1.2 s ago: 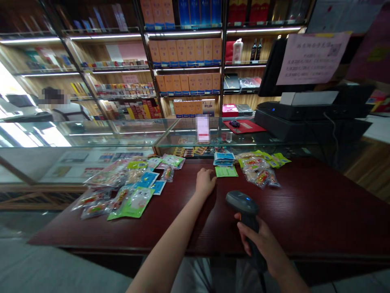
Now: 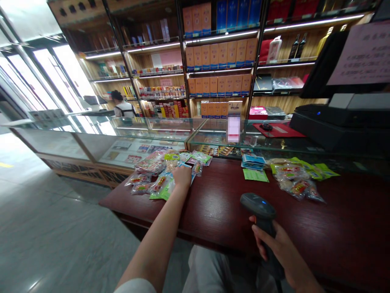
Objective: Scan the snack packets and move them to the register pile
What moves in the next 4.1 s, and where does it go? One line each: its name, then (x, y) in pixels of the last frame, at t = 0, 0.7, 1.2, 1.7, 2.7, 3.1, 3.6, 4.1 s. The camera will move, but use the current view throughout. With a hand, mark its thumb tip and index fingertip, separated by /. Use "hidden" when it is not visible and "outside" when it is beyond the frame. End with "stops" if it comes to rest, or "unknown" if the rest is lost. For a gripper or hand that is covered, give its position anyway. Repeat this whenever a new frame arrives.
handheld barcode scanner: (263, 217) (268, 218) (280, 221) (265, 223) (286, 222) (292, 220) (293, 217) (291, 217)
blue and white snack packet: (185, 166) (225, 172) (241, 181) (240, 183) (239, 179) (244, 169) (257, 171) (257, 170)
left hand: (187, 171)/(188, 172) (218, 164)/(219, 171) (240, 177)/(235, 175) (239, 177)/(236, 176) (233, 170)/(228, 175) (243, 173)/(234, 165) (251, 172)/(245, 168) (254, 175)/(249, 171)
right hand: (252, 223)/(251, 219) (257, 222)/(255, 219) (267, 229)/(270, 228) (254, 233)/(256, 232) (274, 227)/(272, 222) (281, 223)/(278, 219) stops

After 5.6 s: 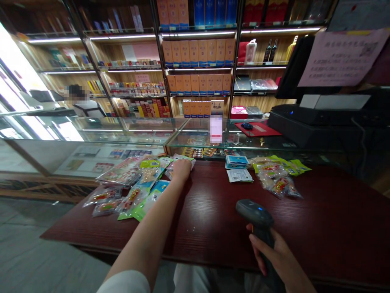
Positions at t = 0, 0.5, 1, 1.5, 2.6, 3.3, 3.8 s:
handheld barcode scanner: (260, 224) (262, 225) (258, 228) (257, 227) (262, 225) (281, 231) (285, 225)
green snack packet: (185, 161) (221, 174) (229, 180) (218, 177) (226, 175) (237, 173) (243, 172)
left hand: (187, 164)/(189, 166) (215, 176)/(215, 177) (222, 183)/(216, 184) (219, 185)/(216, 179) (232, 188)/(232, 185) (229, 187)/(232, 183) (232, 173)/(236, 169)
right hand: (249, 231)/(248, 228) (252, 233)/(250, 227) (246, 240)/(246, 231) (246, 239)/(247, 230) (249, 234)/(249, 229) (268, 239)/(265, 231) (273, 236)/(270, 231)

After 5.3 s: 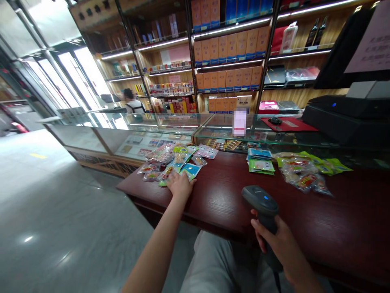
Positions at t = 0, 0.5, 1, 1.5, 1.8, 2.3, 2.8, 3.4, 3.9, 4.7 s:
handheld barcode scanner: (264, 209) (267, 210) (277, 209) (283, 212) (277, 210) (277, 210) (280, 210) (286, 205) (284, 202) (287, 184)
green snack packet: (180, 178) (175, 184) (221, 163) (247, 170) (249, 167) (246, 167) (246, 168) (257, 154) (268, 157) (262, 158)
left hand: (194, 179)/(186, 175) (190, 182)/(189, 178) (213, 161)/(214, 163) (244, 167)/(242, 166) (248, 170)/(246, 168) (246, 168)/(243, 166) (244, 168)/(242, 166) (250, 160)/(250, 156) (259, 159)/(260, 159) (228, 168)/(232, 163)
right hand: (251, 217)/(252, 213) (253, 218)/(254, 213) (263, 216)/(262, 212) (269, 216)/(269, 213) (263, 215)/(268, 218) (264, 214)/(266, 215) (265, 214)/(267, 211) (273, 207)/(272, 205) (272, 203)/(271, 204) (275, 188)/(272, 184)

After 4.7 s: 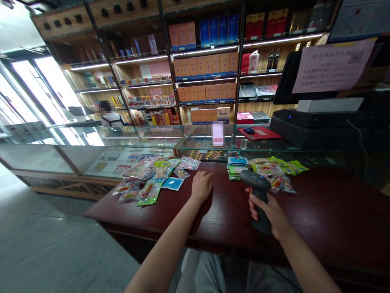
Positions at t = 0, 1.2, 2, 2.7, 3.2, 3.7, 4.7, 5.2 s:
handheld barcode scanner: (258, 190) (260, 188) (255, 192) (247, 194) (248, 195) (256, 192) (262, 188) (260, 193)
blue and white snack packet: (172, 184) (194, 168) (220, 166) (219, 167) (219, 167) (223, 163) (240, 166) (240, 170)
left hand: (210, 180)/(213, 175) (189, 172)/(191, 170) (220, 171)/(215, 167) (215, 167)/(211, 166) (215, 167)/(211, 166) (219, 169)/(216, 167) (230, 170)/(234, 166) (206, 171)/(208, 174)
right hand: (248, 195)/(247, 191) (254, 190)/(249, 187) (249, 196)/(244, 191) (241, 200)/(241, 199) (242, 199)/(240, 198) (251, 196)/(247, 194) (256, 191)/(252, 189) (254, 197)/(250, 193)

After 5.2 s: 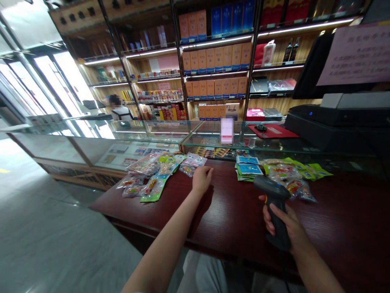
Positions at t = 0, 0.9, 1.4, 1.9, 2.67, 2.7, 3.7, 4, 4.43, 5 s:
handheld barcode scanner: (275, 200) (277, 206) (276, 205) (277, 205) (275, 200) (275, 200) (273, 199) (272, 200) (265, 201) (266, 202)
green snack packet: (152, 194) (155, 195) (161, 195) (200, 202) (209, 194) (209, 194) (218, 175) (228, 172) (224, 166) (224, 166)
clear packet with orange snack: (149, 187) (151, 187) (155, 187) (191, 191) (202, 172) (202, 172) (197, 172) stops
bunch of clear snack packets: (131, 186) (127, 191) (132, 188) (170, 189) (182, 175) stops
left hand: (213, 169)/(215, 173) (162, 186)/(148, 179) (161, 188)/(148, 184) (196, 192)/(182, 187) (207, 177)/(202, 170) (210, 180)/(207, 173) (211, 164)/(213, 173) (226, 172)/(224, 169) (224, 171)/(220, 168) (224, 170)/(220, 168)
right hand: (268, 204)/(263, 198) (269, 210)/(262, 202) (268, 209)/(262, 202) (269, 209)/(262, 202) (267, 204)/(262, 198) (268, 204)/(262, 198) (267, 203)/(260, 197) (266, 202)/(259, 197) (258, 206)/(255, 203) (259, 206)/(254, 201)

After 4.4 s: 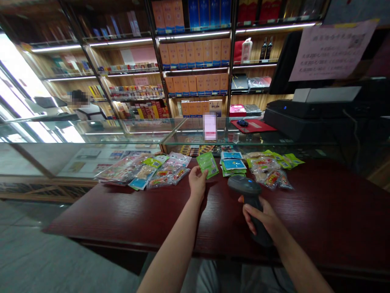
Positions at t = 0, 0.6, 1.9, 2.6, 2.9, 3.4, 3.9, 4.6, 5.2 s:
handheld barcode scanner: (249, 197) (251, 198) (262, 189) (263, 193) (263, 194) (262, 192) (247, 199) (245, 204) (246, 203)
green snack packet: (208, 165) (208, 165) (235, 150) (230, 155) stops
clear packet with orange snack: (179, 175) (179, 175) (179, 175) (179, 175) (182, 173) (187, 174) (200, 170) stops
left hand: (208, 170)/(204, 168) (208, 169)/(204, 167) (226, 157)/(233, 153) (188, 176)/(187, 172) (184, 177)/(181, 178) (186, 178)/(185, 174) (200, 169)/(199, 169) stops
right hand: (243, 204)/(240, 200) (244, 203)/(240, 198) (255, 192)/(251, 189) (255, 197)/(250, 192) (255, 197)/(251, 192) (255, 196)/(251, 191) (243, 209)/(235, 201) (241, 212)/(237, 208) (240, 211)/(238, 208)

